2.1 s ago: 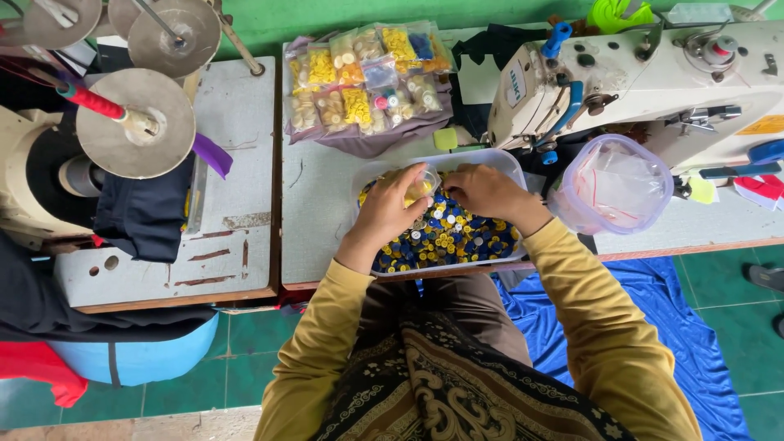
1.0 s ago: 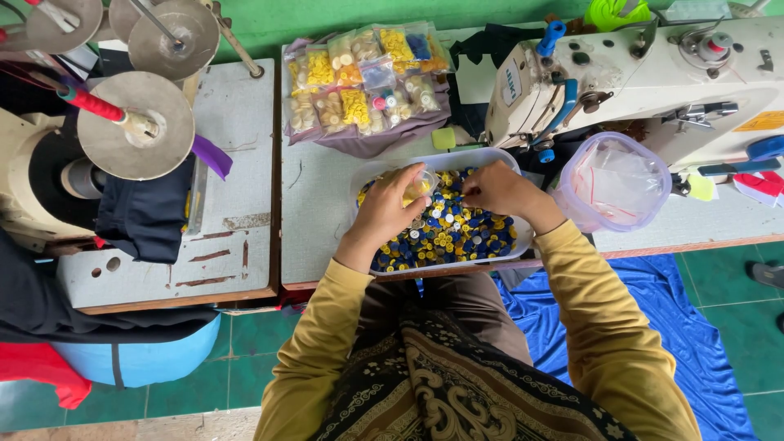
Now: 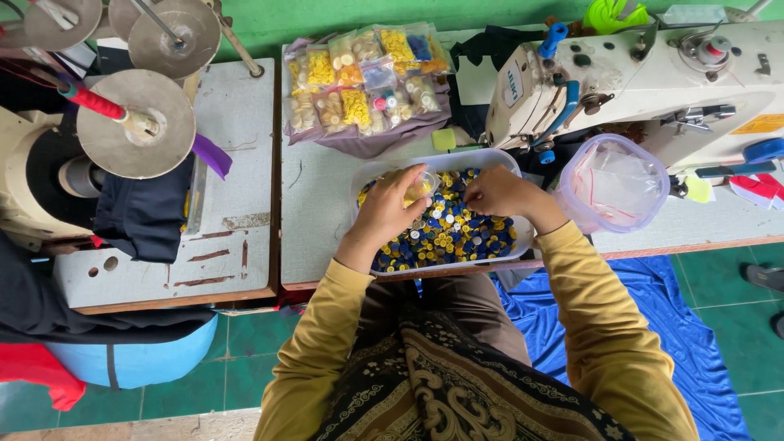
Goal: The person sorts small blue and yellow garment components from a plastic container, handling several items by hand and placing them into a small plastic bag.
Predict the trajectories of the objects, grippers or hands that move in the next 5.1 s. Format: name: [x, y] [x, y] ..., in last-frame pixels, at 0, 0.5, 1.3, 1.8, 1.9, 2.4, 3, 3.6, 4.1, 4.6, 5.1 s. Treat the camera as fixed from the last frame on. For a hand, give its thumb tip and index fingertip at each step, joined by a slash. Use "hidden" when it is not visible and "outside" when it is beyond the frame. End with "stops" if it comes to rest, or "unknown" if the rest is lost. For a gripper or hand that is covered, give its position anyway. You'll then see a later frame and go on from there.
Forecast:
right hand: [466, 202]/[463, 202] [465, 194]/[462, 195] [474, 194]/[465, 196] [467, 199]/[468, 199] [466, 201]/[469, 201] [431, 177]/[427, 177] [488, 190]/[490, 190] [446, 235]/[433, 242] [472, 181]/[464, 183] [467, 184]/[465, 177] [460, 184]/[454, 180]

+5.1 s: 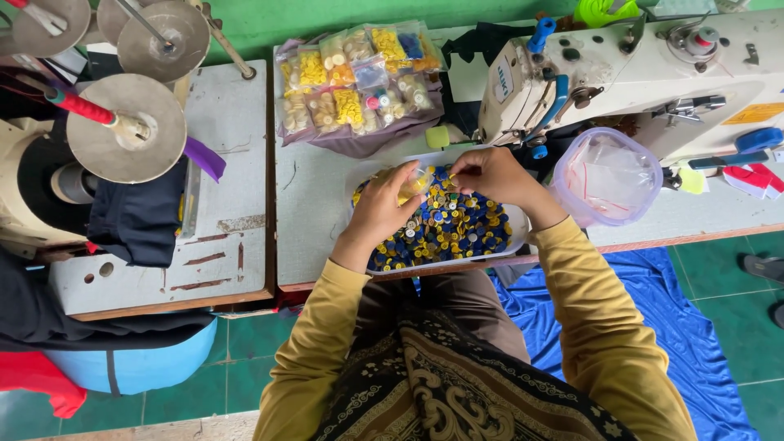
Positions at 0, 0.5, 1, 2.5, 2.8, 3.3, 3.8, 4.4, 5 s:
left hand: [420, 197]/[420, 163] [420, 199]/[414, 156] [419, 192]/[407, 153] [419, 194]/[415, 164] [420, 195]/[416, 165] [419, 196]/[416, 166] [421, 196]/[418, 169] [418, 190]/[408, 159] [419, 192]/[409, 161]
right hand: [454, 181]/[448, 177] [430, 172]/[423, 168] [454, 181]/[455, 178] [460, 189]/[461, 189] [450, 195]/[453, 193] [459, 189]/[456, 188] [424, 176]/[406, 178] [463, 200]/[449, 206] [440, 199]/[441, 203]

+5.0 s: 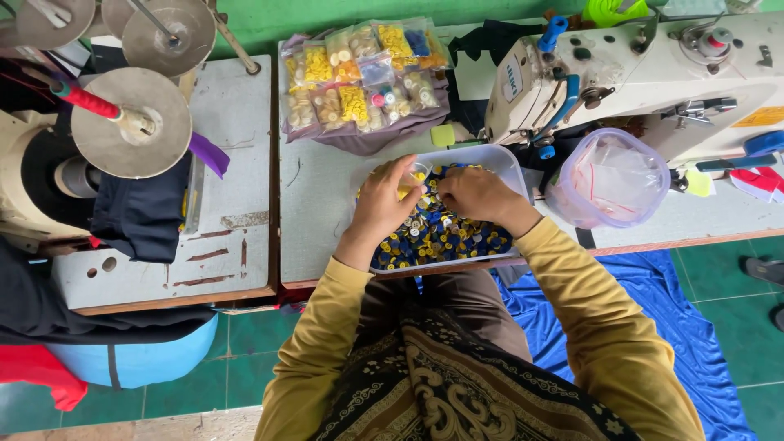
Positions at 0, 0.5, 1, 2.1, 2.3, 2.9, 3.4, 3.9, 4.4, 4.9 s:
right hand: [445, 198]/[446, 201] [446, 203]/[442, 208] [442, 173]/[440, 175] [440, 185]/[432, 183] [444, 186]/[437, 185] [433, 160]/[422, 159] [442, 187]/[432, 195] [441, 198]/[435, 199] [428, 174]/[419, 170] [459, 203]/[448, 177]

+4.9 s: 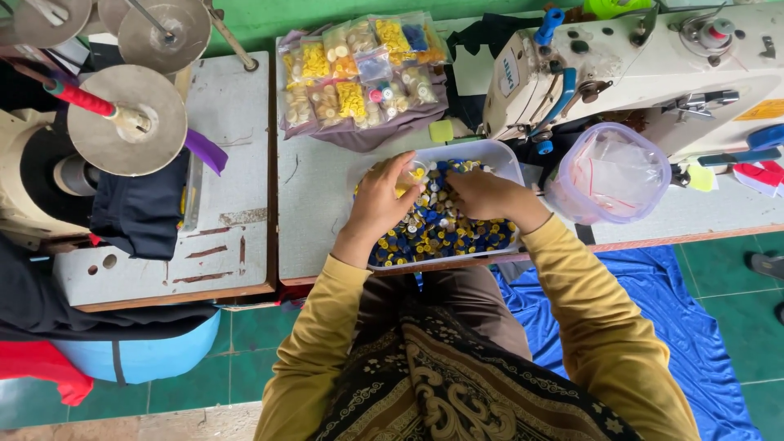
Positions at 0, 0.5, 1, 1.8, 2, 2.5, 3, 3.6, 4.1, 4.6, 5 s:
right hand: [458, 200]/[447, 174] [474, 179]/[464, 181] [470, 187]/[471, 188] [456, 185]/[452, 184] [458, 177]/[453, 179] [425, 166]/[416, 165] [465, 180]/[457, 184] [473, 185]/[468, 179] [479, 184]/[477, 188] [467, 185]/[460, 180] [463, 186]/[460, 186]

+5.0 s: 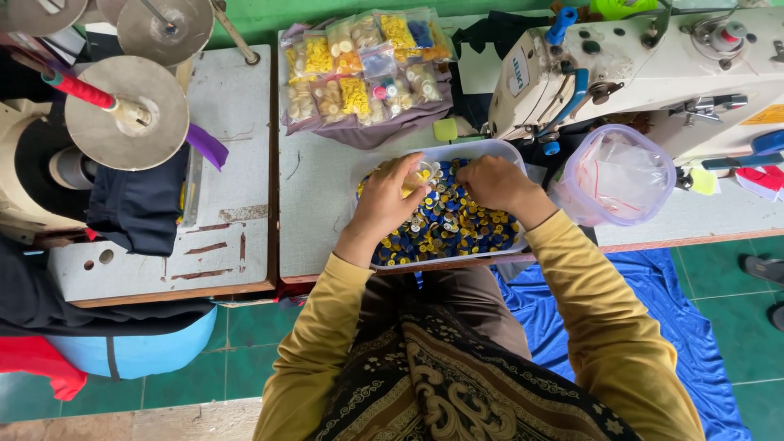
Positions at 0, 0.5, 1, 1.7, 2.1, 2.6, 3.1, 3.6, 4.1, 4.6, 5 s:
right hand: [467, 185]/[463, 186] [441, 165]/[432, 164] [477, 195]/[471, 197] [469, 191]/[466, 189] [460, 176]/[457, 177] [463, 172]/[453, 173] [470, 187]/[452, 185] [468, 182]/[463, 180] [462, 181]/[456, 182] [452, 171]/[444, 167] [440, 172]/[431, 158]

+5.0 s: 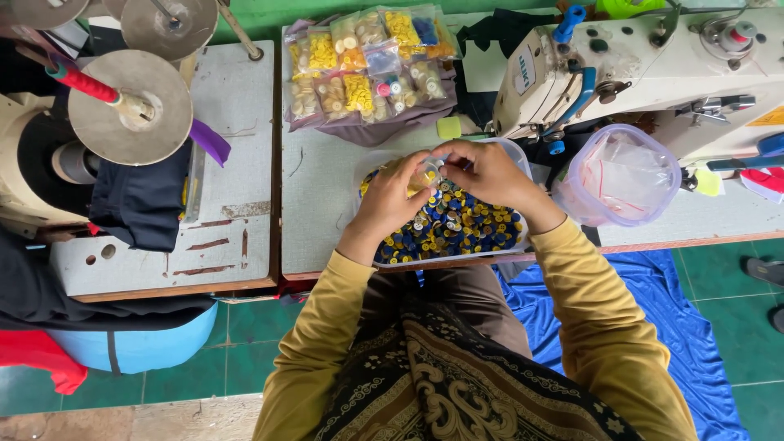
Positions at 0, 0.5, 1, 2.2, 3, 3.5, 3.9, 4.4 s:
right hand: [443, 170]/[434, 156] [426, 164]/[429, 155] [491, 178]/[485, 178] [463, 183]/[459, 180] [455, 161]/[445, 158] [462, 167]/[456, 169] [464, 186]/[462, 187] [460, 186]/[458, 188]

